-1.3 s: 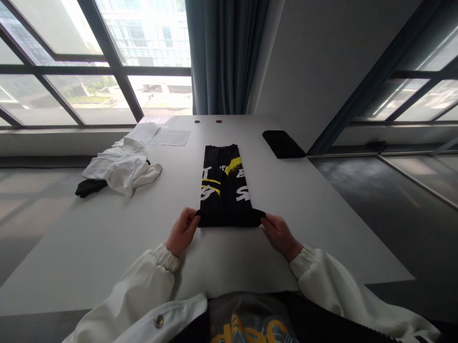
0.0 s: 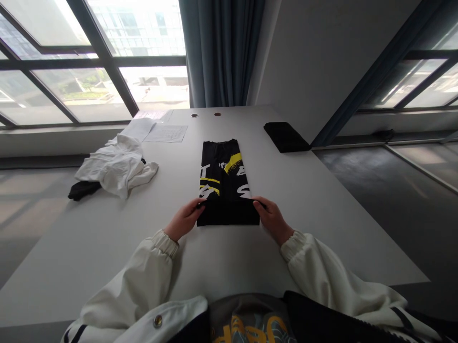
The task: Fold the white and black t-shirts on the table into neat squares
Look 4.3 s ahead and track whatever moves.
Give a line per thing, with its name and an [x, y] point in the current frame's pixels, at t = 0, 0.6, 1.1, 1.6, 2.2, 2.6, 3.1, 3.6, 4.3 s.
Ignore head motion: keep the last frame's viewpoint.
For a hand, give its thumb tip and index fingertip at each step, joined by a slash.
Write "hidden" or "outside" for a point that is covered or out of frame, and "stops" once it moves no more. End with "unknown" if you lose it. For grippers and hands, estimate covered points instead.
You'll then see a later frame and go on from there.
black t-shirt with white and yellow print: [225, 185] [224, 179] [224, 180] [222, 179] [223, 180] [224, 179] [224, 181] [227, 211] [229, 212]
left hand: [205, 206]/[208, 204] [206, 186]/[209, 182] [204, 192]/[211, 182] [216, 197]/[211, 184] [197, 196]/[195, 185] [207, 221]/[211, 214] [200, 215]/[205, 215] [206, 259]/[205, 256] [205, 175]/[206, 169]
right hand: [251, 202]/[245, 202] [240, 180]/[234, 180] [240, 183]/[238, 180] [226, 200]/[227, 185] [240, 202]/[245, 186] [241, 218]/[230, 212] [254, 212]/[247, 213] [264, 248]/[264, 251] [242, 174]/[239, 169]

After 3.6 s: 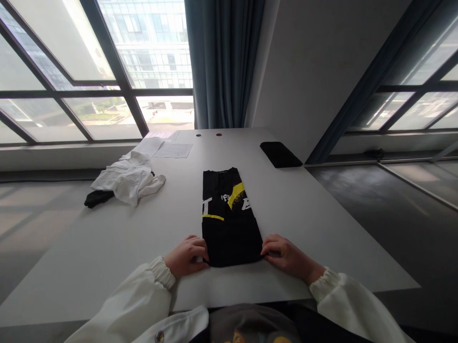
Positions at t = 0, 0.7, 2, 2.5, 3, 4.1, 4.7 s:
black t-shirt with white and yellow print: [228, 217] [230, 222] [231, 221] [233, 227] [233, 230] stops
left hand: [209, 262]/[208, 261] [208, 186]/[209, 181] [203, 179]/[204, 176] [206, 207]/[207, 206] [207, 212]/[211, 209] [199, 192]/[203, 193] [225, 203]/[226, 191]
right hand: [263, 253]/[263, 256] [242, 185]/[239, 182] [247, 178]/[243, 177] [253, 203]/[250, 195] [257, 212]/[248, 213] [248, 188]/[243, 190] [229, 200]/[225, 191]

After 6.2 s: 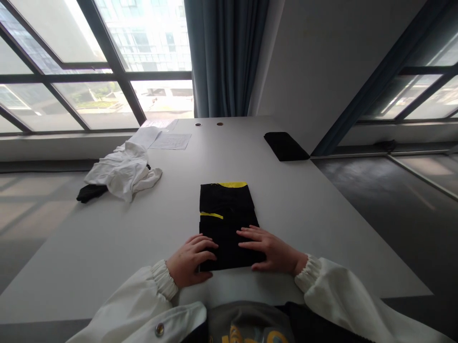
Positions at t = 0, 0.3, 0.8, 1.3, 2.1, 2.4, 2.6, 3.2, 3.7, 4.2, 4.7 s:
left hand: [210, 274]/[216, 262] [199, 269]/[214, 264] [206, 261]/[212, 256] [200, 245]/[206, 243] [206, 200]/[207, 200] [206, 201]/[204, 203] [204, 201]/[203, 202] [221, 209]/[222, 198] [216, 212]/[218, 200] [219, 214]/[220, 200] [217, 210]/[219, 207]
right hand: [250, 268]/[236, 246] [262, 252]/[243, 245] [265, 251]/[253, 247] [263, 240]/[257, 239] [257, 200]/[255, 204] [254, 202]/[254, 204] [256, 202]/[256, 197] [233, 214]/[231, 201] [243, 212]/[239, 200] [245, 210]/[239, 201] [246, 211]/[241, 206]

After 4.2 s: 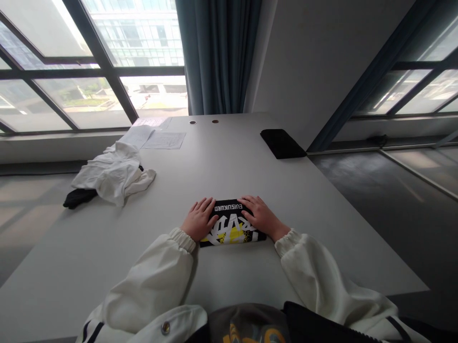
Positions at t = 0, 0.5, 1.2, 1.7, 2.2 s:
black t-shirt with white and yellow print: [230, 223] [230, 232] [229, 234] [221, 224] [218, 220]
left hand: [216, 215]/[217, 200] [214, 211]/[216, 207] [221, 214]/[222, 209] [209, 202]/[212, 202] [204, 202]/[204, 201]

